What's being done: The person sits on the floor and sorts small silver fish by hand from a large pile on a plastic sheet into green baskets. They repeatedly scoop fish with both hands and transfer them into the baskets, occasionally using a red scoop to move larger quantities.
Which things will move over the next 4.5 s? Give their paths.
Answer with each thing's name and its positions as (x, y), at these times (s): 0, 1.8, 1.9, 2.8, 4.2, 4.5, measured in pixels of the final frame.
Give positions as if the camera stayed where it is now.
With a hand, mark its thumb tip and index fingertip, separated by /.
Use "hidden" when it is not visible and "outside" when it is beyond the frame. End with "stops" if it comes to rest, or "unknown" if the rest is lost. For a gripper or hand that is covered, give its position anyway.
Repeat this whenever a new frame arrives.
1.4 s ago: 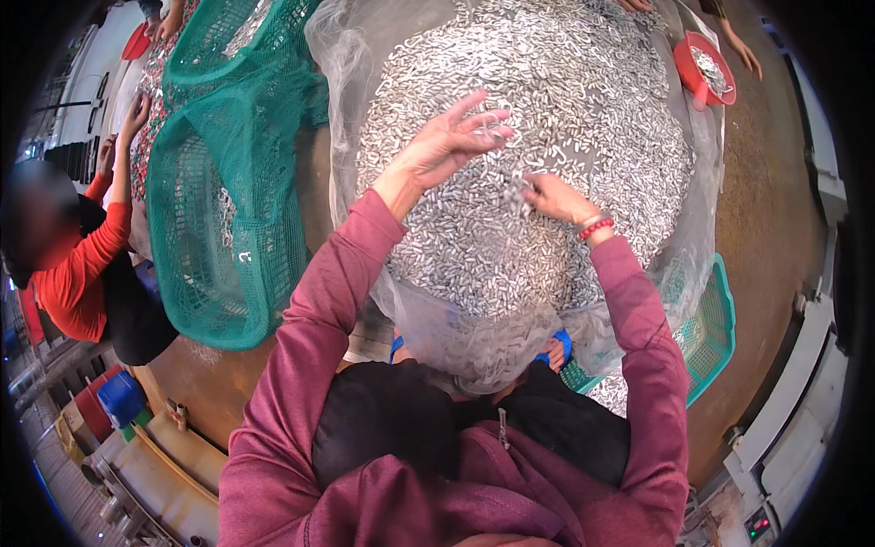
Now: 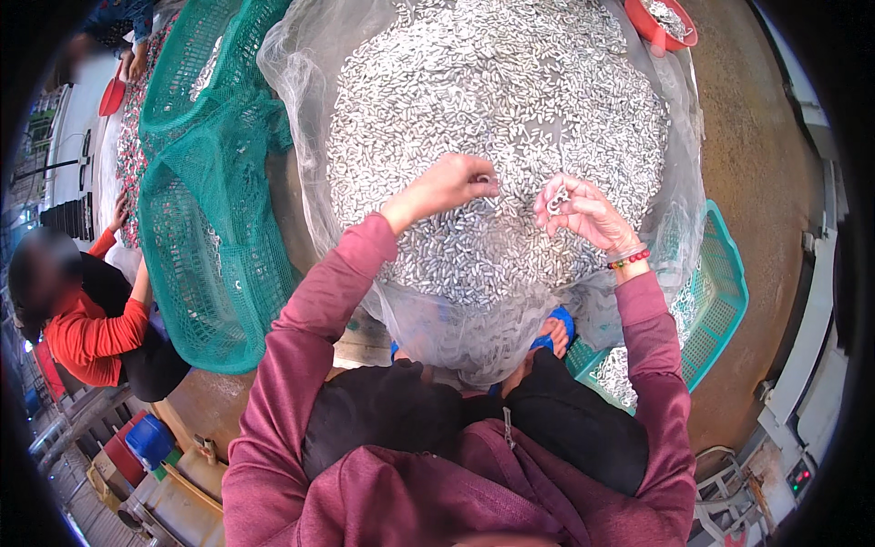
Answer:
small bunch of silver hook-shaped pieces: (556, 201) hidden hidden (569, 162) hidden hidden
left hand: (491, 191)/(486, 184) (482, 134)/(494, 138) (470, 126)/(487, 129) (520, 124)/(511, 129) (479, 228)/(485, 216) (443, 244)/(455, 230)
right hand: (561, 202)/(552, 199) (522, 143)/(530, 141) (518, 146)/(526, 143) (593, 129)/(551, 124) (553, 128)/(543, 117) (489, 181)/(485, 158)

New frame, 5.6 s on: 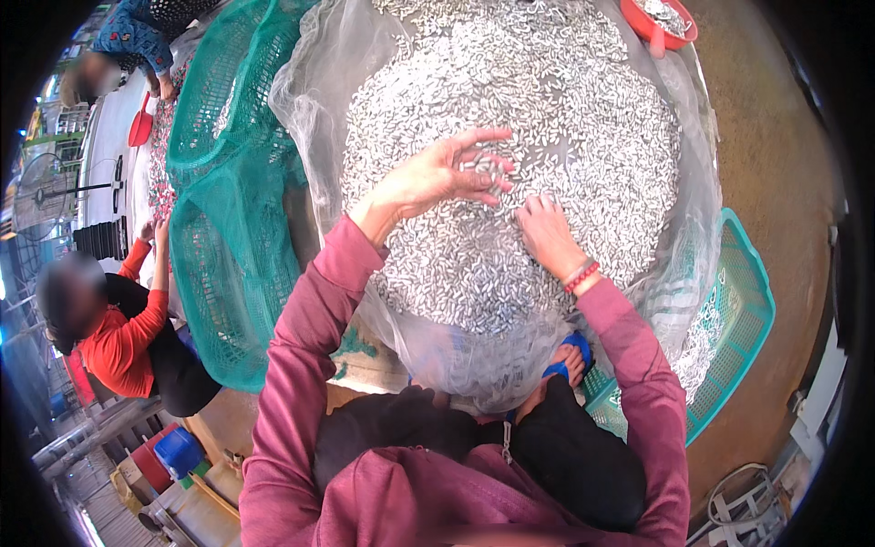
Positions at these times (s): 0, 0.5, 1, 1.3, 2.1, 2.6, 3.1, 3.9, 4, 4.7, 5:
small bunch of silver hook-shaped pieces: hidden hidden (595, 224) (599, 217) (635, 199) (675, 214) hidden hidden hidden (500, 274) (575, 256)
left hand: (495, 178)/(511, 142) (496, 213)/(510, 189) (551, 260)/(567, 241) (534, 267)/(548, 248) (477, 223)/(430, 180) (638, 224)/(641, 176) (463, 212)/(473, 202) (390, 203)/(399, 199) (407, 221)/(421, 220) (460, 240)/(458, 229) (440, 233)/(439, 203)
right hand: (528, 226)/(523, 217) (555, 224)/(557, 219) (597, 216)/(588, 201) (597, 227)/(596, 190) (638, 195)/(627, 189) (671, 206)/(664, 192) (497, 301)/(478, 280) (585, 190)/(591, 165) (584, 195)/(588, 163) (505, 251)/(482, 244) (574, 223)/(561, 214)

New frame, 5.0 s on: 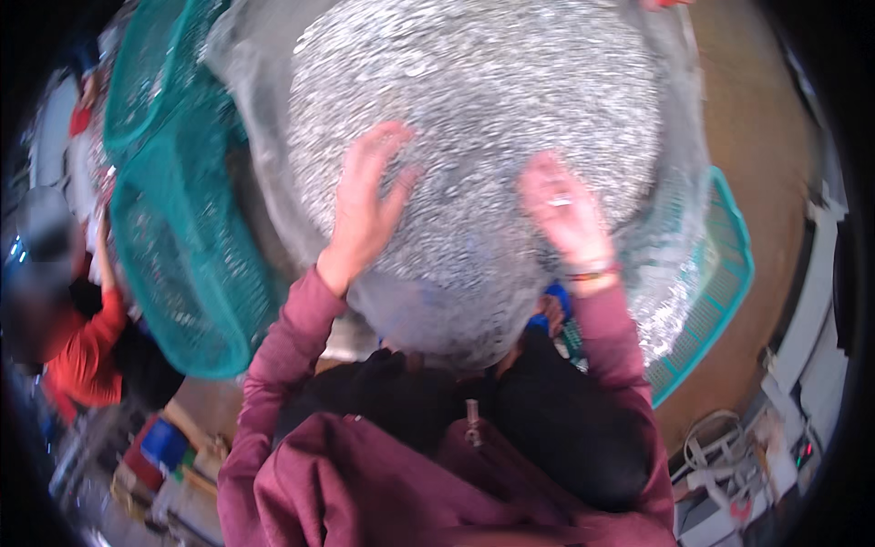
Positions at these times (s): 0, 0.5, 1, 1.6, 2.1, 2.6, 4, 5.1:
small bunch of silver hook-shaped pieces: (558, 202) (658, 195) hidden hidden hidden hidden hidden hidden
left hand: (406, 179)/(404, 145) (501, 182)/(478, 139) (447, 212)/(462, 183) (418, 186)/(416, 173) (425, 179)/(427, 167) (453, 174)/(450, 165) (466, 163)/(454, 153) (521, 205)/(556, 196)
right hand: (557, 168)/(542, 157) (660, 162)/(645, 140) (663, 179)/(648, 162) (522, 178)/(509, 175) (509, 198)/(502, 169) (534, 192)/(531, 173) (576, 167)/(561, 163) (651, 202)/(632, 184)

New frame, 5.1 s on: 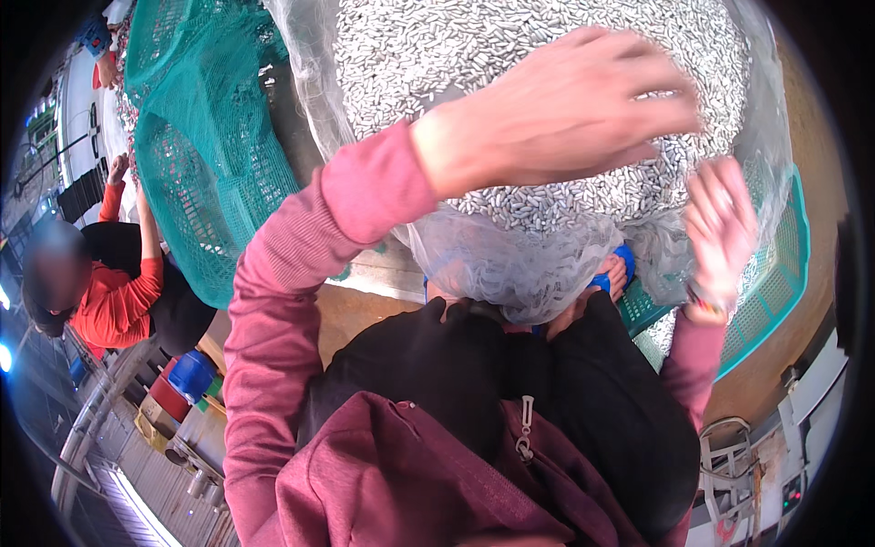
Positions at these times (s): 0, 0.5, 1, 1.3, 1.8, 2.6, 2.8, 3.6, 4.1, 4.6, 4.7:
handful of small silver pieces: hidden hidden hidden hidden hidden (548, 97) (535, 123) hidden hidden hidden hidden
left hand: (614, 148)/(655, 147) (548, 186)/(590, 200) (533, 59)/(582, 39) (506, 206)/(546, 212) (580, 113)/(618, 120) (524, 118)/(546, 73) (505, 124)/(521, 100) (543, 121)/(541, 112) (434, 56)/(448, 50) (492, 65)/(481, 62) (487, 60)/(482, 59)
right hand: (741, 181)/(724, 155) (767, 331)/(788, 324) (564, 203)/(539, 172) (600, 234)/(587, 206) (661, 160)/(647, 131) (549, 121)/(543, 82) (559, 138)/(547, 103) (588, 120)/(587, 117) (569, 115)/(560, 90) (553, 111)/(545, 95) (563, 105)/(551, 87)

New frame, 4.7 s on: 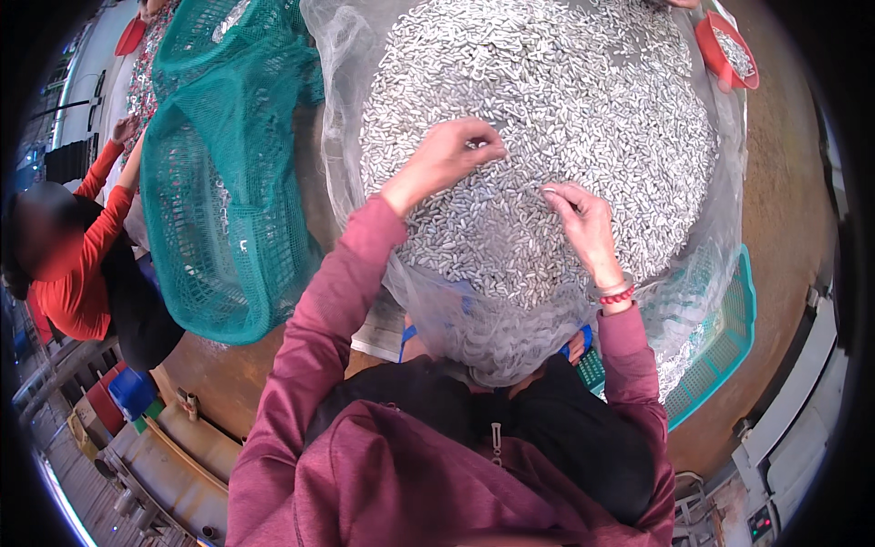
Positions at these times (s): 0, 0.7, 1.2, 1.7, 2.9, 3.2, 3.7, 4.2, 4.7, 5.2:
small bunch of silver hook-shaped pieces: hidden hidden (580, 201) (613, 198) (650, 217) (622, 213) (568, 207) (580, 209) (567, 182) (567, 198)
left hand: (499, 154)/(494, 151) (530, 192)/(524, 185) (536, 162)/(534, 152) (524, 125)/(539, 102) (474, 182)/(476, 169) (460, 184)/(462, 163) (456, 167)/(472, 165) (486, 171)/(479, 170) (504, 169)/(486, 168) (453, 140)/(460, 136)
right hand: (551, 199)/(543, 182) (542, 214)/(541, 206) (585, 198)/(576, 183) (622, 174)/(613, 185) (647, 193)/(642, 208) (606, 195)/(607, 204) (546, 194)/(544, 191) (570, 189)/(573, 208) (554, 168)/(568, 177) (516, 155)/(513, 144)

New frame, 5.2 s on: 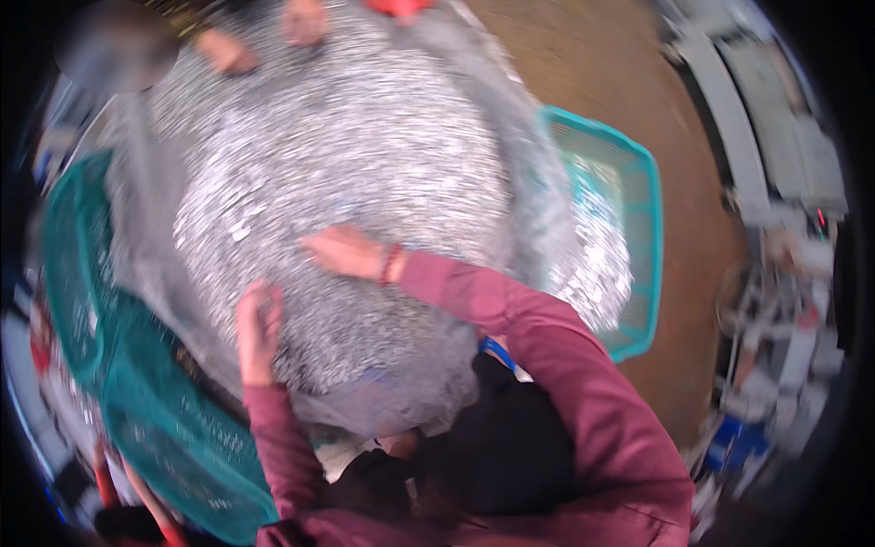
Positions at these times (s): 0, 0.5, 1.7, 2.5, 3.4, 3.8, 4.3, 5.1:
red plastic scoop: (398, 7) (398, 7) (398, 7) (398, 7) (458, 4) (537, 70) (512, 104) (656, 205)
white mesh sheet: (383, 401) (383, 401) (420, 388) (440, 357) (399, 397) stops
left hand: (266, 293)/(271, 283) (350, 266)/(366, 257) (361, 261)/(365, 250) (581, 194)/(605, 160) (444, 38)/(442, 37) (512, 129)/(509, 121) (473, 267)/(479, 227) (424, 282)/(429, 265)
right hand: (314, 257)/(306, 251) (369, 228)/(336, 245) (572, 258)/(575, 248) (482, 294)/(471, 277) (558, 232)/(548, 221) (595, 132)/(540, 147) (593, 133)/(529, 115) (655, 257)/(681, 193)

